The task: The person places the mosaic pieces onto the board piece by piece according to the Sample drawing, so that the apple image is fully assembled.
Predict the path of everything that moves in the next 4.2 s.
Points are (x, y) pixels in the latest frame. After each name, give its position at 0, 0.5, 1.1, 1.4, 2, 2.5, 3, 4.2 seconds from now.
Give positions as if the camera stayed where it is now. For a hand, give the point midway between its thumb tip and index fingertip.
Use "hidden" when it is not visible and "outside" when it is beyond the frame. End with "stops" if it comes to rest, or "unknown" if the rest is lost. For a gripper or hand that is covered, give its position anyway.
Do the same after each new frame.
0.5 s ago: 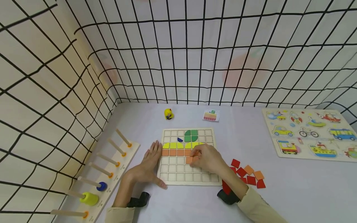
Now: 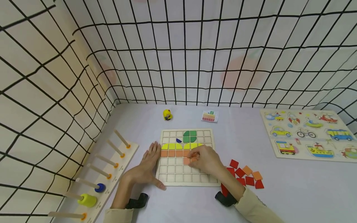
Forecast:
orange square tile: (247, 170) (247, 170) (245, 164) (247, 165) (206, 160) (180, 161) stops
right hand: (191, 162) (229, 159) (245, 166) (249, 166) (209, 162) (183, 162) (183, 161) (257, 173)

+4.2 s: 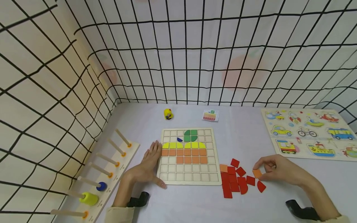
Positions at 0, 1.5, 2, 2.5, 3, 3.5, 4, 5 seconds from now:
orange square tile: (257, 173) (172, 160) stops
orange square tile: (223, 168) (223, 168) (223, 168) (223, 168) (224, 167) (227, 158) (189, 157) (164, 160)
right hand: (258, 172) (176, 160) (211, 156) (227, 168) (226, 166) (232, 159) (194, 156) (168, 160)

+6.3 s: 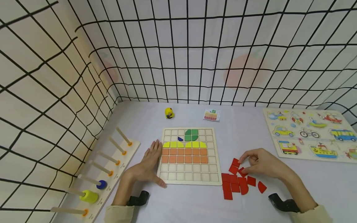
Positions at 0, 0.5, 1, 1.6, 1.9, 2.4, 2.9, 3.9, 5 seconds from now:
red square tile: (236, 162) (236, 162) (236, 162) (236, 162) (235, 160) (230, 156) (208, 163) (205, 167) (205, 167)
red square tile: (233, 178) (233, 178) (233, 178) (233, 178) (233, 178) (233, 178) (233, 178) (233, 178) (238, 170)
red square tile: (233, 169) (233, 169) (233, 169) (233, 169) (233, 169) (233, 169) hidden hidden (240, 164)
red square tile: (235, 187) (235, 187) (235, 187) (235, 187) (235, 187) (235, 187) (235, 187) (235, 187) (235, 178)
red quarter-circle tile: (262, 187) (262, 187) (261, 186) (259, 178) stops
right hand: (241, 168) (250, 173) (261, 185) (241, 166) (237, 161) (234, 157) (212, 163) (216, 167) (236, 170)

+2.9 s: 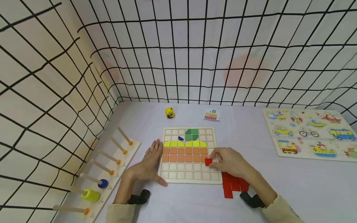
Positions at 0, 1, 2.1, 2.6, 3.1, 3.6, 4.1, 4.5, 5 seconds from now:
red square tile: (234, 178) (234, 178) (238, 169) (238, 164) (224, 158) (199, 167) stops
red square tile: hidden hidden (240, 162) (245, 157) (245, 157) (245, 157) (245, 157) (245, 157) (240, 155)
red square tile: (235, 186) (235, 186) (235, 177) stops
right hand: (213, 162) (216, 166) (237, 169) (239, 163) (227, 160) (202, 167) (201, 166) (235, 154) (242, 157)

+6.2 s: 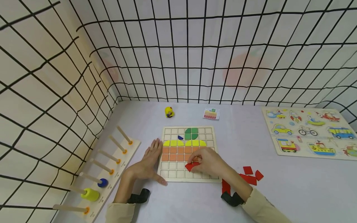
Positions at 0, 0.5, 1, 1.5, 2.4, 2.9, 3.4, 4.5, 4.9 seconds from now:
red square tile: (226, 176) (226, 176) (226, 176) (226, 176) (229, 165) (199, 162) (180, 165) stops
red square tile: (236, 174) (236, 174) (236, 174) (236, 174) (236, 174) (236, 174) (236, 174) (239, 169) (233, 164)
right hand: (191, 167) (191, 168) (191, 166) (214, 162) (231, 165) (202, 163) (184, 167) (241, 167) (234, 165)

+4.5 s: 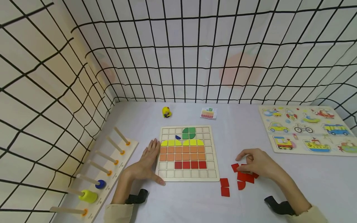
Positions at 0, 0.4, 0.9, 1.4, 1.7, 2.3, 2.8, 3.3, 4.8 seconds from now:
red square tile: (235, 167) (230, 162) (224, 159) (172, 166) stops
red square tile: (245, 168) (245, 168) (245, 168) (245, 168) (245, 168) (245, 168) (242, 166) (239, 164) (163, 165)
right hand: (238, 165) (231, 163) (226, 161) (178, 167) (175, 167) (174, 165) (223, 160) (242, 165) (165, 165)

